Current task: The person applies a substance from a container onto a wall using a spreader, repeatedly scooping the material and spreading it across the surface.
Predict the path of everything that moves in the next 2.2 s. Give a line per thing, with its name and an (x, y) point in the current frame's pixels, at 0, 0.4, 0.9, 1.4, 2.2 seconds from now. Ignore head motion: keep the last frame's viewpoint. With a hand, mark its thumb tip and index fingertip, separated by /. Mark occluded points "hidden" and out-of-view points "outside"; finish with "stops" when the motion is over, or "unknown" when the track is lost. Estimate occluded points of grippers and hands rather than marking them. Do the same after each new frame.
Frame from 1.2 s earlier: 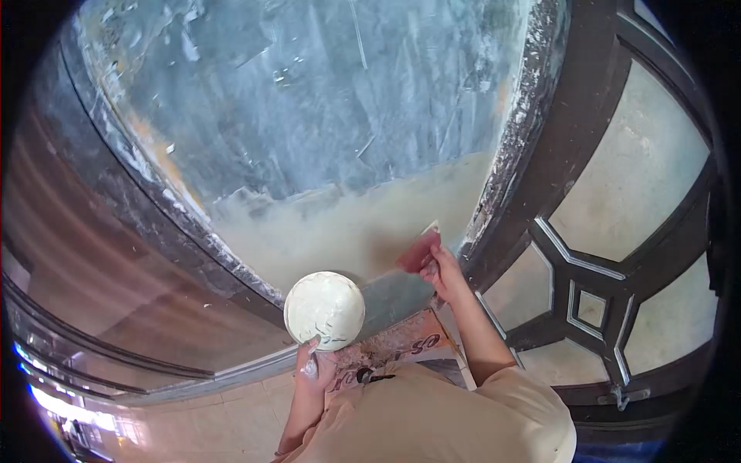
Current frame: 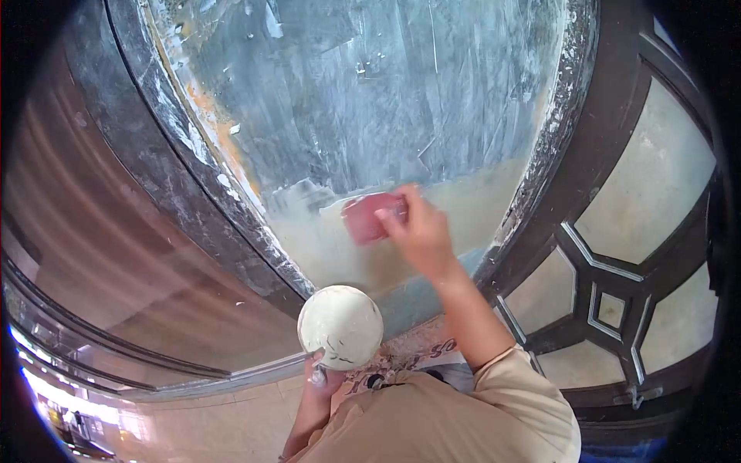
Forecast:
white round container of putty: (340, 328) (335, 332) (330, 338) (333, 343) (364, 329)
red plastic spreader: (372, 218) (381, 217) (420, 223) (445, 229) (425, 212)
left hand: (320, 352)/(330, 326) (311, 356)/(325, 331) (304, 360)/(319, 336) (308, 363)/(323, 339) (337, 351)/(348, 327)
right hand: (384, 214)/(399, 197) (388, 213)/(405, 197) (420, 217)/(438, 206) (451, 223)/(467, 218) (440, 205)/(462, 194)

